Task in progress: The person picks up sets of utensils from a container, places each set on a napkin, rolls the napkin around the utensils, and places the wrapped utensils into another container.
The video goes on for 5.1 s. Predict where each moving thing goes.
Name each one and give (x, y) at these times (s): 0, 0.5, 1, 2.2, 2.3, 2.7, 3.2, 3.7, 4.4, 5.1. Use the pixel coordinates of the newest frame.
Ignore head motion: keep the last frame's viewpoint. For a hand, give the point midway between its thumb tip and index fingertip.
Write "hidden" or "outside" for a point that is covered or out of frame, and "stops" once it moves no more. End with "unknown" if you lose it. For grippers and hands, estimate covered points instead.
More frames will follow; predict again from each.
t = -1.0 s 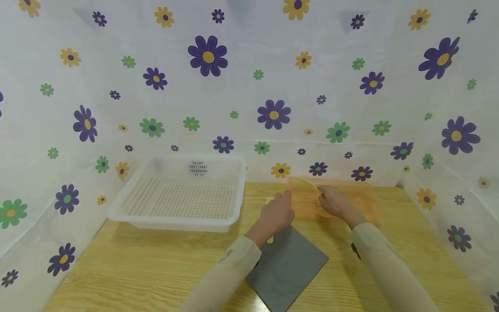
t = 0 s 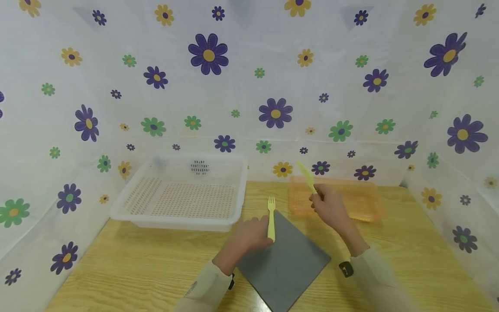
yellow plastic knife: (311, 185) (296, 198) (286, 217) (285, 220) (284, 219) (282, 218) stops
left hand: (260, 227) (251, 243) (248, 245) stops
right hand: (300, 189) (285, 203) (275, 216) (275, 219) (274, 219) (272, 218) (272, 215) (270, 219) (271, 219) (270, 215)

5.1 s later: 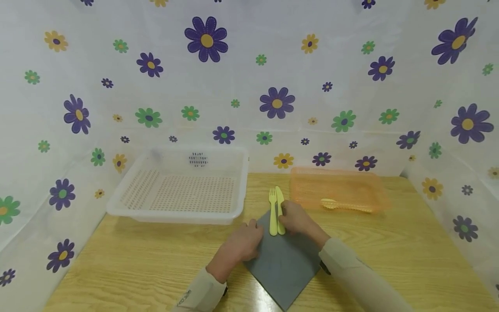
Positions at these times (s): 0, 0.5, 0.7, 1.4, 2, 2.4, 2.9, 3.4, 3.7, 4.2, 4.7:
left hand: (250, 240) (250, 239) (250, 239) (254, 239) (255, 238) (254, 238) (255, 238) (253, 240) (253, 239) (272, 227) (292, 210)
right hand: (271, 208) (270, 212) (270, 210) (270, 208) (264, 208) (265, 209) (265, 209) (272, 208) (275, 209) (282, 210) (303, 190)

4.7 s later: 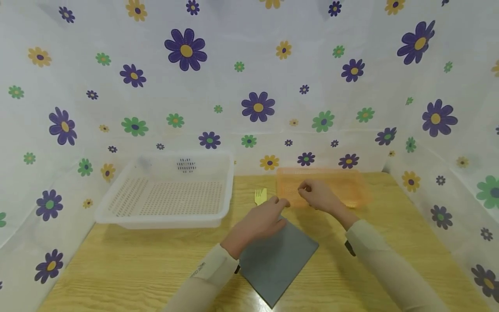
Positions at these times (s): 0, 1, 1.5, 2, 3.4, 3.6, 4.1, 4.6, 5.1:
yellow plastic spoon: (349, 204) (319, 202) (319, 202) (320, 202) (324, 197) (325, 197) (326, 194) (327, 184) (330, 176)
left hand: (277, 209) (291, 191) (287, 196) (287, 196) (289, 196) stops
right hand: (288, 189) (309, 190) (310, 191) (309, 191) (312, 201) (314, 199) (312, 196) (309, 185) (312, 169)

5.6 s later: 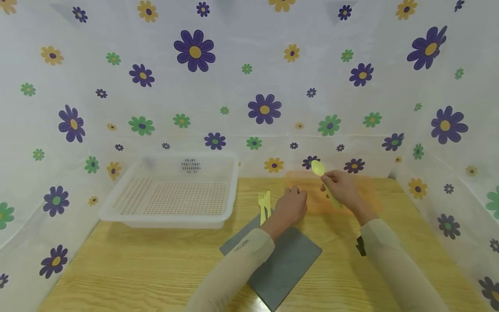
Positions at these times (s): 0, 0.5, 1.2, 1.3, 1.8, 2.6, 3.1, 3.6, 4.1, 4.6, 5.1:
yellow plastic spoon: (327, 184) (303, 187) (282, 206) (280, 208) (276, 216) stops
left hand: (293, 199) (285, 198) (259, 211) (254, 215) (244, 237) (244, 240) stops
right hand: (309, 177) (289, 180) (269, 200) (268, 202) (266, 209) (267, 207) (265, 208) (266, 210) (267, 212) (270, 218) (270, 235)

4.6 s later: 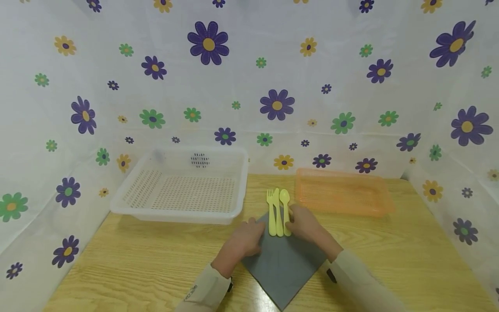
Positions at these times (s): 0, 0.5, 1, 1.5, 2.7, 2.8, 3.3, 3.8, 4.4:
yellow plastic spoon: (286, 212) (296, 196) stops
gray cloth napkin: (281, 257) (281, 257) (281, 257) (281, 257) (282, 257) (282, 257) (282, 253) (281, 246) (280, 238)
left hand: (252, 238) (250, 238) (252, 238) (252, 240) (248, 259) (248, 259) (248, 252) (249, 246) (247, 240)
right hand: (280, 216) (280, 233) (287, 251) (289, 252) (298, 257) (299, 257) (297, 259) (296, 255) (295, 237)

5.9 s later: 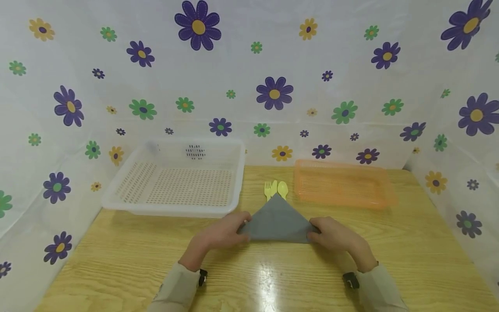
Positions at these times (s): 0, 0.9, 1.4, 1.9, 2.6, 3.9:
right hand: (301, 230) (298, 224) (296, 222) (295, 220) (295, 218) (287, 224)

